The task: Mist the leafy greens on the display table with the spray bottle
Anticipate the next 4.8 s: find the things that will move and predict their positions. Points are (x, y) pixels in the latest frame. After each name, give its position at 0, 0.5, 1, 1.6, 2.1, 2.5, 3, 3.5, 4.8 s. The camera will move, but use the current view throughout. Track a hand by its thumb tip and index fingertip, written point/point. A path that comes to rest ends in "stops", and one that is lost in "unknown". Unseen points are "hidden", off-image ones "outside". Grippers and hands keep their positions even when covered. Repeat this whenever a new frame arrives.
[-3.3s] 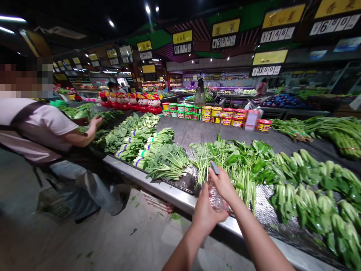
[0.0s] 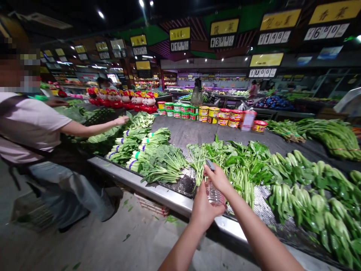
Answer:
pink translucent spray bottle with grey nozzle: (213, 190) (218, 187) (226, 186) (229, 185) (232, 184) (236, 189) (245, 198) (249, 210) (241, 228)
left hand: (225, 207)/(207, 180) (230, 204)/(213, 177) (236, 204)/(219, 177) (240, 205)/(225, 178) (244, 203)/(228, 176) (247, 209)/(230, 178) (256, 221)/(239, 184) (257, 235)/(236, 192) (252, 254)/(234, 208)
right hand: (204, 165)/(205, 171) (209, 162)/(209, 167) (217, 161)/(217, 165) (222, 161)/(221, 165) (225, 159)/(224, 163) (229, 162)/(228, 168) (238, 167)/(237, 174) (243, 179)/(238, 177) (232, 194)/(230, 191)

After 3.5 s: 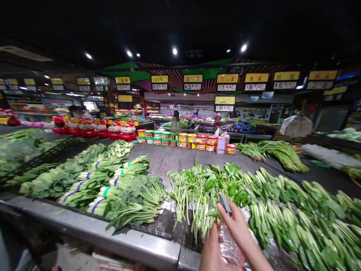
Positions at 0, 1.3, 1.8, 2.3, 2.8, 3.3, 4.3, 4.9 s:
pink translucent spray bottle with grey nozzle: (229, 241) (225, 267) outside outside outside (231, 244) (216, 214) (218, 218)
left hand: outside/(217, 222) outside/(217, 243) unknown
right hand: (218, 204)/(216, 204) (211, 224)/(210, 221) (210, 230)/(210, 239) (218, 235)/(217, 240) (224, 233)/(224, 238) (221, 207)/(222, 213) (215, 233)/(219, 206) (215, 236)/(219, 209)

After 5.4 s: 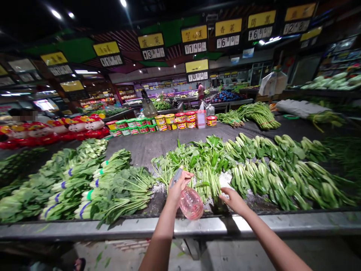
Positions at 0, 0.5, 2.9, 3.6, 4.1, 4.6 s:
pink translucent spray bottle with grey nozzle: (190, 200) (189, 204) hidden (225, 192) (233, 191) (226, 182)
right hand: (220, 196)/(219, 190) (236, 196)/(238, 202) stops

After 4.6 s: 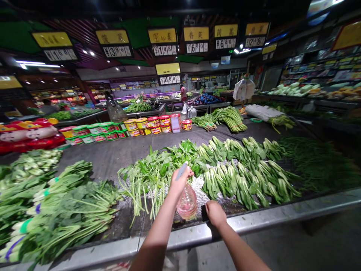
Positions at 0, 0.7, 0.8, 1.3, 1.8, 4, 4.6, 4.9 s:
pink translucent spray bottle with grey nozzle: (186, 199) (172, 210) (169, 209) (155, 222) (136, 234) outside outside outside
left hand: (191, 167)/(192, 172) (178, 176)/(180, 182) (174, 175)/(177, 180) (163, 181)/(165, 185) (142, 192)/(147, 194) (62, 246)/(71, 249) (58, 256)/(73, 257) (67, 255)/(75, 266)
right hand: (208, 205)/(207, 210) (207, 205)/(207, 212) (207, 205)/(207, 212) (207, 206)/(208, 213) (207, 207)/(208, 214) (209, 212)/(212, 220) stops

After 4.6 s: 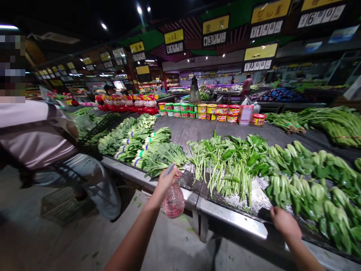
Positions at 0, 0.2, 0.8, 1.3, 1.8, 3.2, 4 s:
pink translucent spray bottle with grey nozzle: (173, 198) (173, 200) (172, 208) (172, 206) (176, 209) (185, 216) (190, 216)
left hand: (179, 165)/(180, 171) (180, 168)/(180, 177) (184, 175)/(184, 183) (183, 178)/(182, 185) (189, 180)/(189, 186) (203, 189)/(199, 196) (211, 188)/(208, 198)
right hand: (270, 208)/(271, 216) (271, 208)/(272, 216) (271, 207)/(272, 215) (272, 207)/(272, 215) (272, 207)/(273, 215) (260, 199)/(261, 206) (260, 198)/(261, 206)

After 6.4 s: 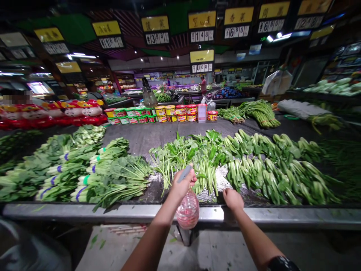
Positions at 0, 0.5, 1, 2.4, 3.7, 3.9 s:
pink translucent spray bottle with grey nozzle: (187, 206) (187, 205) (187, 219) (209, 213) (224, 207) (226, 207)
left hand: (195, 170)/(197, 170) (193, 175)/(193, 170) (199, 181)/(199, 182) (219, 184)/(217, 179) unknown
right hand: (224, 189)/(225, 195) (224, 188)/(225, 195) (224, 188)/(225, 195) (227, 187)/(225, 186) (272, 179)/(269, 178) (270, 180)/(268, 177)

